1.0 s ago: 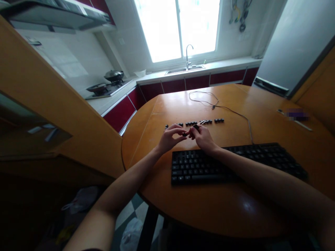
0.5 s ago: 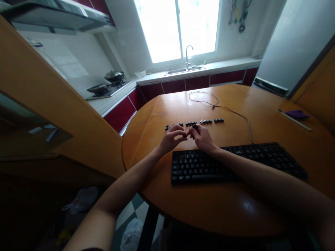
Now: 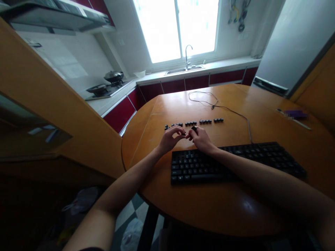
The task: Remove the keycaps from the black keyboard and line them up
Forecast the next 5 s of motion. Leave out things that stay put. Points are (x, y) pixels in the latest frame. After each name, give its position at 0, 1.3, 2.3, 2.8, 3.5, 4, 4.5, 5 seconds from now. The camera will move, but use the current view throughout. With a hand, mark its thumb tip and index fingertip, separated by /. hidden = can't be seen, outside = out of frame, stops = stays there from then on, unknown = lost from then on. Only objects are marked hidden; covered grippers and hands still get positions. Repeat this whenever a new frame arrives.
black keycap: (184, 134) (172, 128) stops
left hand: (186, 137)/(184, 134) (174, 130)/(174, 128) (173, 130)/(172, 126) (168, 132)/(164, 119) (170, 130)/(164, 120) stops

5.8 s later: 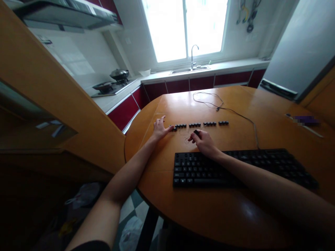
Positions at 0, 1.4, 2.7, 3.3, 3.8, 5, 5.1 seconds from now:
wire keycap puller with black grip: (196, 132) (191, 138) (200, 127) (199, 128) (199, 128) (200, 127) (199, 124)
black keycap: hidden hidden (187, 129) (178, 129) stops
left hand: (173, 127)/(166, 117) (191, 143)/(190, 146) (188, 131)/(188, 128) (180, 131)/(179, 128) (179, 131)/(178, 127) (179, 129)/(177, 122) (181, 128)/(181, 124)
right hand: (191, 133)/(190, 140) (188, 140)/(189, 147) (196, 128)/(195, 135) (195, 129)/(194, 136) (194, 130)/(193, 136) (194, 127)/(194, 135) (194, 126)/(194, 134)

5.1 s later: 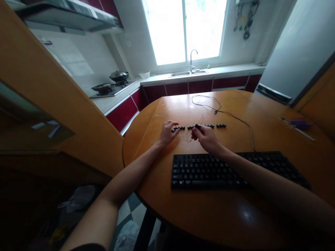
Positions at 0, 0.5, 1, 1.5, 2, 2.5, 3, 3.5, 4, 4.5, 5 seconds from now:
wire keycap puller with black grip: (198, 127) (195, 147) (194, 147) (207, 131) stops
black keycap: hidden hidden hidden (198, 141) (198, 142) (189, 132) (180, 131) stops
left hand: (180, 130)/(179, 126) (194, 150)/(191, 151) (194, 150)/(194, 151) (196, 142)/(195, 137) (198, 145)/(200, 142) (191, 135)/(190, 131) (182, 134)/(181, 130) (181, 133)/(179, 128) (181, 132)/(179, 127) stops
right hand: (192, 128)/(192, 136) (193, 152)/(195, 157) (192, 151)/(195, 158) (202, 133)/(200, 139) (201, 134)/(200, 140) stops

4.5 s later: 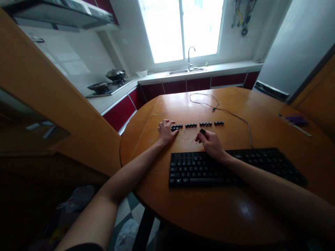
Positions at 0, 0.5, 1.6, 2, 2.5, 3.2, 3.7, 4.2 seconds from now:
wire keycap puller with black grip: (203, 131) (202, 131) (193, 147) (198, 138) (204, 131) (207, 128) stops
black keycap: hidden hidden hidden (197, 151) (196, 141) (199, 138) (191, 130) (184, 129)
left hand: (178, 130)/(175, 124) (178, 130)/(175, 124) (192, 145)/(193, 146) (192, 145)/(193, 146) (197, 146)/(198, 140) (199, 141)/(202, 138) (191, 130)/(190, 128) (184, 130)/(184, 130)
right hand: (197, 133)/(196, 140) (197, 133)/(196, 140) (193, 151)/(195, 157) (195, 141)/(197, 149) (200, 132)/(199, 139) (202, 129)/(202, 135) stops

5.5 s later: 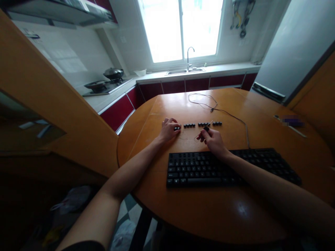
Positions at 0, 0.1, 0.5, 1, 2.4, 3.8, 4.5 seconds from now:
wire keycap puller with black grip: (206, 128) (206, 128) (206, 129) (206, 128) (213, 130) (211, 133) (211, 134)
black keycap: hidden hidden hidden hidden (205, 140) (193, 130) (182, 128)
left hand: (180, 130)/(181, 128) (180, 130)/(181, 127) (180, 130)/(180, 126) (184, 131)/(185, 126) (200, 141)/(202, 140) (194, 132)/(193, 129) (183, 130)/(183, 127)
right hand: (200, 129)/(199, 137) (200, 129)/(199, 137) (200, 129)/(199, 137) (200, 130)/(200, 137) (208, 132)/(206, 139) (206, 134)/(205, 141) (205, 135)/(204, 142)

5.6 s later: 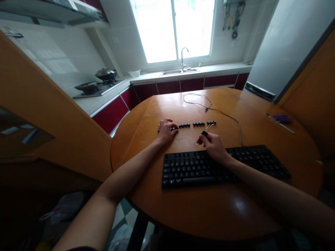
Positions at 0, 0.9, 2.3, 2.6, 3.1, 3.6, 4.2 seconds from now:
black keycap: hidden hidden (200, 142) (197, 144) (198, 143) (198, 145) (191, 130)
left hand: (178, 130)/(177, 128) (178, 128)/(177, 126) (195, 144)/(196, 143) (199, 147)/(197, 142) (197, 147)/(201, 143) (198, 148)/(200, 145) (192, 133)/(192, 130)

